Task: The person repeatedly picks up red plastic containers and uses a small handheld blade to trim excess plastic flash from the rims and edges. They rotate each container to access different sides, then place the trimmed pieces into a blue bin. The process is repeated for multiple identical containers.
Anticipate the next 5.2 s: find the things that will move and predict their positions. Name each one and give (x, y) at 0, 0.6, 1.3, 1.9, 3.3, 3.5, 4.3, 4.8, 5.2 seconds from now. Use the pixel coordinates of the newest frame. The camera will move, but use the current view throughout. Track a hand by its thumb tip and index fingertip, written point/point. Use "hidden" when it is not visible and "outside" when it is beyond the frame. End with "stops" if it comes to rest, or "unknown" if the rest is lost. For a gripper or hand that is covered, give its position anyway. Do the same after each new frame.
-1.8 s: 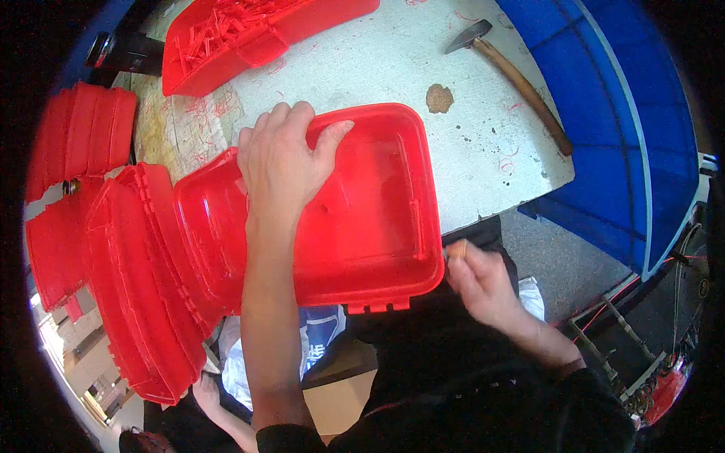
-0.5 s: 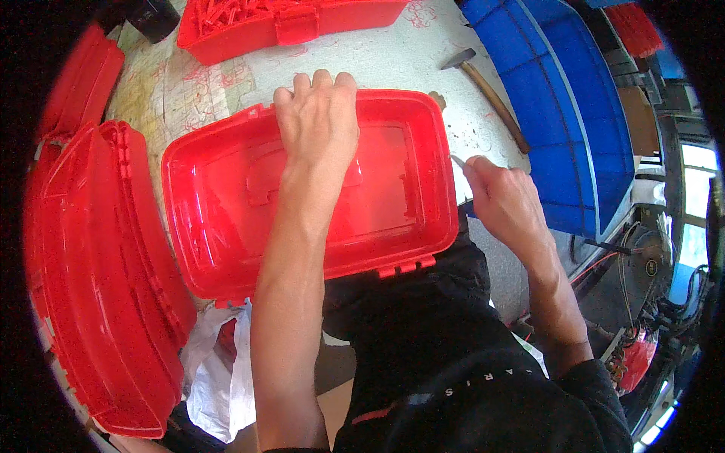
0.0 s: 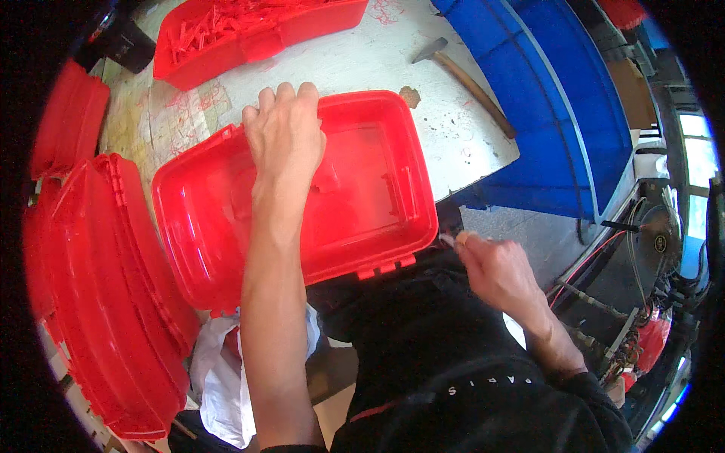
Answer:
red plastic toolbox lid: (300, 198) (282, 185) (334, 193) (299, 185) (329, 170) (327, 190) (312, 201) (293, 202) (315, 199)
small yellow-handled knife: (453, 242) (439, 245) (490, 111) stops
red plastic carry handle: hidden hidden hidden hidden (477, 104) (410, 134) (392, 155) (386, 182) (387, 187)
left hand: (311, 121)/(302, 104) (295, 123)/(281, 110) (434, 218)/(428, 189) (249, 322)/(250, 324) (290, 188)/(254, 192) (257, 191)/(231, 208) (291, 107)/(265, 128) (301, 110)/(273, 127) (292, 109)/(268, 125)
right hand: (465, 248)/(467, 247) (440, 257)/(447, 248) (466, 88)/(456, 74) (398, 185)/(379, 155) (472, 87)/(454, 88) (418, 137)/(398, 145) (396, 161)/(385, 162) (361, 148)/(354, 138) (344, 160)/(335, 148)

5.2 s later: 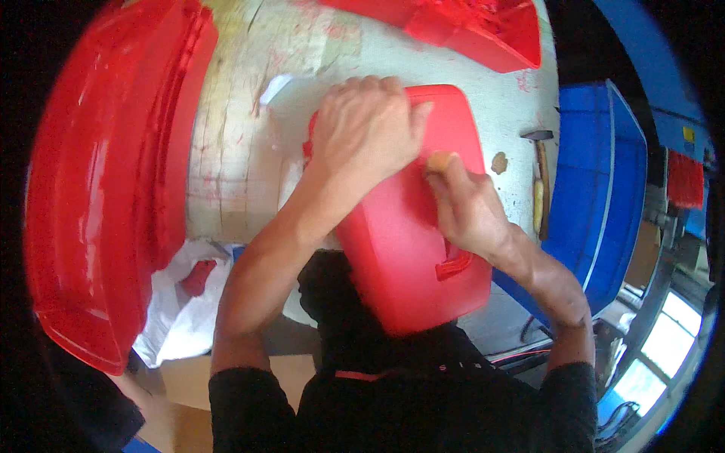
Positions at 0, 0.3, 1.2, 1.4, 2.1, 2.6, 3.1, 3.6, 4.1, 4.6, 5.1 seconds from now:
red plastic toolbox lid: (406, 210) (429, 210) (343, 320) (409, 289) (373, 259) (371, 256) (375, 261) (376, 260) (376, 262) (393, 270) hidden
small yellow-handled knife: (538, 202) (538, 202) (487, 250) (525, 266) (433, 278) (431, 304) (432, 271) (438, 305) (429, 277) (449, 294) (542, 325)
red plastic carry handle: (455, 232) (440, 210) (321, 349) (412, 343) (409, 283) (410, 285) (411, 286) (412, 287) (415, 289) (430, 297) (529, 432)
left hand: (423, 109)/(387, 102) (393, 106)/(356, 100) (328, 282)/(324, 271) (324, 312)/(329, 282) (294, 240)/(321, 208) (295, 252)/(316, 207) (302, 253)/(321, 207) (300, 259)/(324, 217) (305, 262)/(325, 223) (312, 277)/(336, 221) unknown
right hand: (433, 185)/(435, 171) (459, 166)/(464, 143) (487, 257)/(484, 251) (536, 265)/(526, 255) (446, 286)/(451, 287) (447, 312)/(454, 312) (447, 283)/(452, 281) (450, 315)/(455, 313) (444, 290)/(451, 292) (448, 314)/(464, 294) (524, 347)/(555, 338)

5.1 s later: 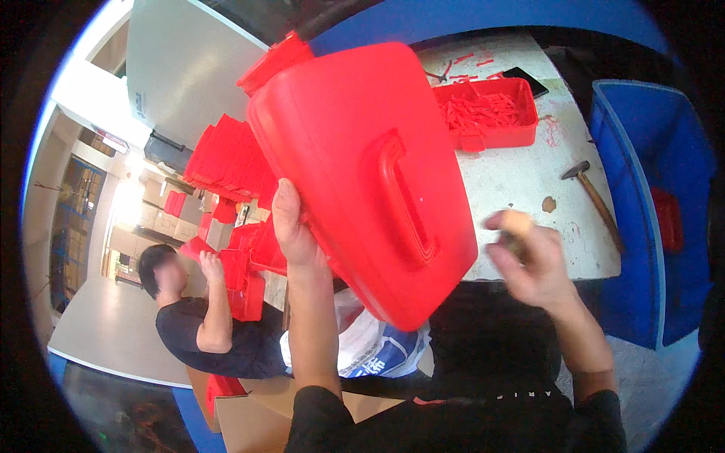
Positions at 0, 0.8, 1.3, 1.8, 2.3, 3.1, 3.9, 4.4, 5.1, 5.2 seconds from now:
red plastic toolbox lid: (368, 181) (294, 203) (301, 209) (307, 212) stops
red plastic toolbox lid: (666, 220) (666, 220) (666, 220) (519, 164) (474, 244) (460, 226) (488, 255) (476, 276) (480, 270) (479, 270)
small yellow-handled knife: (510, 242) (545, 216) stops
small red plastic strip: hidden hidden hidden hidden hidden (489, 117) (592, 267) (484, 207) stops
left hand: (268, 190)/(304, 157) (315, 181)/(304, 175) (334, 175)/(322, 174) (388, 177)/(404, 156) (422, 239)/(427, 217) (443, 165)/(450, 161) (546, 209)/(547, 201) (465, 206)/(471, 195) (473, 213)/(464, 206) (470, 211)/(461, 206)
right hand: (490, 250)/(490, 227) (672, 183)/(671, 168) (650, 246)/(650, 241) (542, 279)/(540, 272) (542, 161)/(537, 158) (498, 128)/(496, 127) (592, 270)/(587, 273) (499, 211)/(501, 206) (489, 210)/(495, 207) (489, 213)/(499, 216)

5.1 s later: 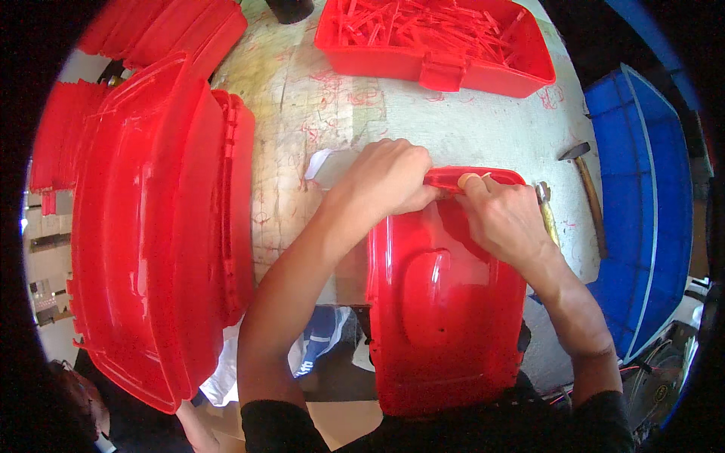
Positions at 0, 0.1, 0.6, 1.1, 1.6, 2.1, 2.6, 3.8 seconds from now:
red plastic toolbox lid: (447, 289) (446, 289) (451, 287) (455, 293) (454, 287) (458, 281) (450, 280) (475, 256)
left hand: (431, 194)/(411, 178) (426, 191)/(407, 179) (423, 182)/(411, 172) (428, 178)/(418, 168) (427, 172)/(416, 159) (427, 165)/(415, 153) (426, 174)/(411, 159) (527, 235)/(523, 220)
right hand: (464, 198)/(474, 192) (461, 200)/(474, 203) (454, 187)/(460, 192) (462, 190)/(465, 190) (462, 181)/(465, 177) (463, 171)/(466, 171) (448, 157)/(462, 162) (557, 263)/(561, 229)

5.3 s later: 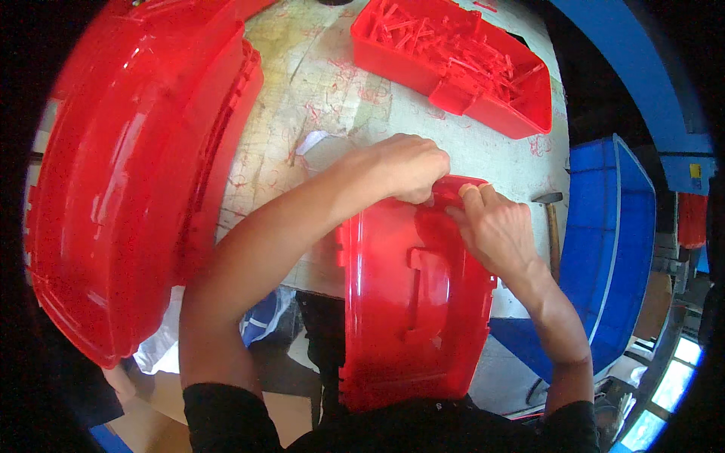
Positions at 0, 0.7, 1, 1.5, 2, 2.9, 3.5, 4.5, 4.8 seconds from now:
red plastic toolbox lid: (415, 294) (413, 294) (412, 291) (409, 286) (410, 280) (397, 281) (389, 212) (422, 233) (421, 232)
small yellow-handled knife: (514, 237) (514, 237) (514, 237) (514, 237) (514, 237) (514, 237) (534, 274) (518, 244) (506, 287)
left hand: (425, 201)/(424, 183) (428, 198)/(412, 180) (426, 187)/(411, 175) (422, 177)/(412, 166) (421, 172)/(411, 162) (415, 152)/(426, 144) (295, 177)/(281, 146) (480, 181)/(454, 164) (482, 179)/(455, 162)
right hand: (458, 205)/(472, 205) (460, 200)/(469, 204) (465, 193)/(470, 194) (455, 187)/(460, 194) (459, 186)/(461, 190) (365, 202)/(380, 160) (525, 276)/(526, 269) (520, 244)/(508, 253) (508, 287)/(498, 295)

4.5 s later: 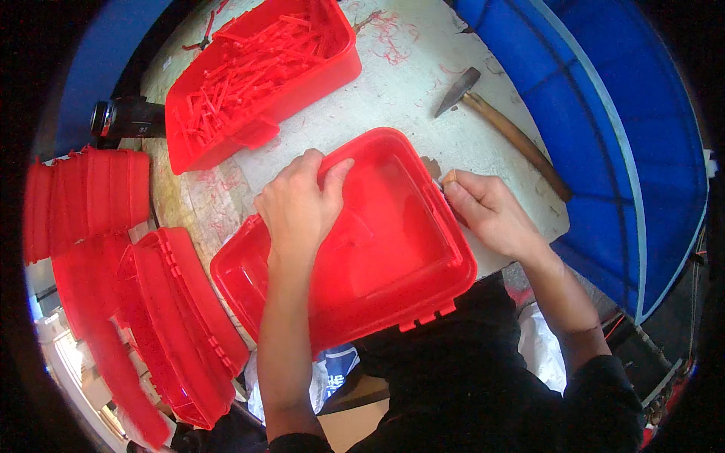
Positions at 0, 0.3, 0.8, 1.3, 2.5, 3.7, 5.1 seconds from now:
red plastic toolbox lid: (349, 243) (349, 244) (342, 252) (341, 252) (344, 242) (323, 272) (322, 271)
small yellow-handled knife: (444, 187) (470, 239) (499, 246) (461, 155) (508, 239) (418, 216) (431, 200)
left hand: (348, 163)/(316, 171) (347, 160)/(313, 170) (357, 161)/(327, 171) (360, 155)/(340, 157) (351, 152)/(323, 155) (324, 200)/(292, 205) (323, 202)/(299, 202)
right hand: (445, 187)/(446, 202) (472, 241)/(471, 252) (507, 257)/(501, 253) (465, 157)/(475, 162) (492, 255)/(499, 231) (422, 215)/(418, 237) (444, 205)/(450, 204)

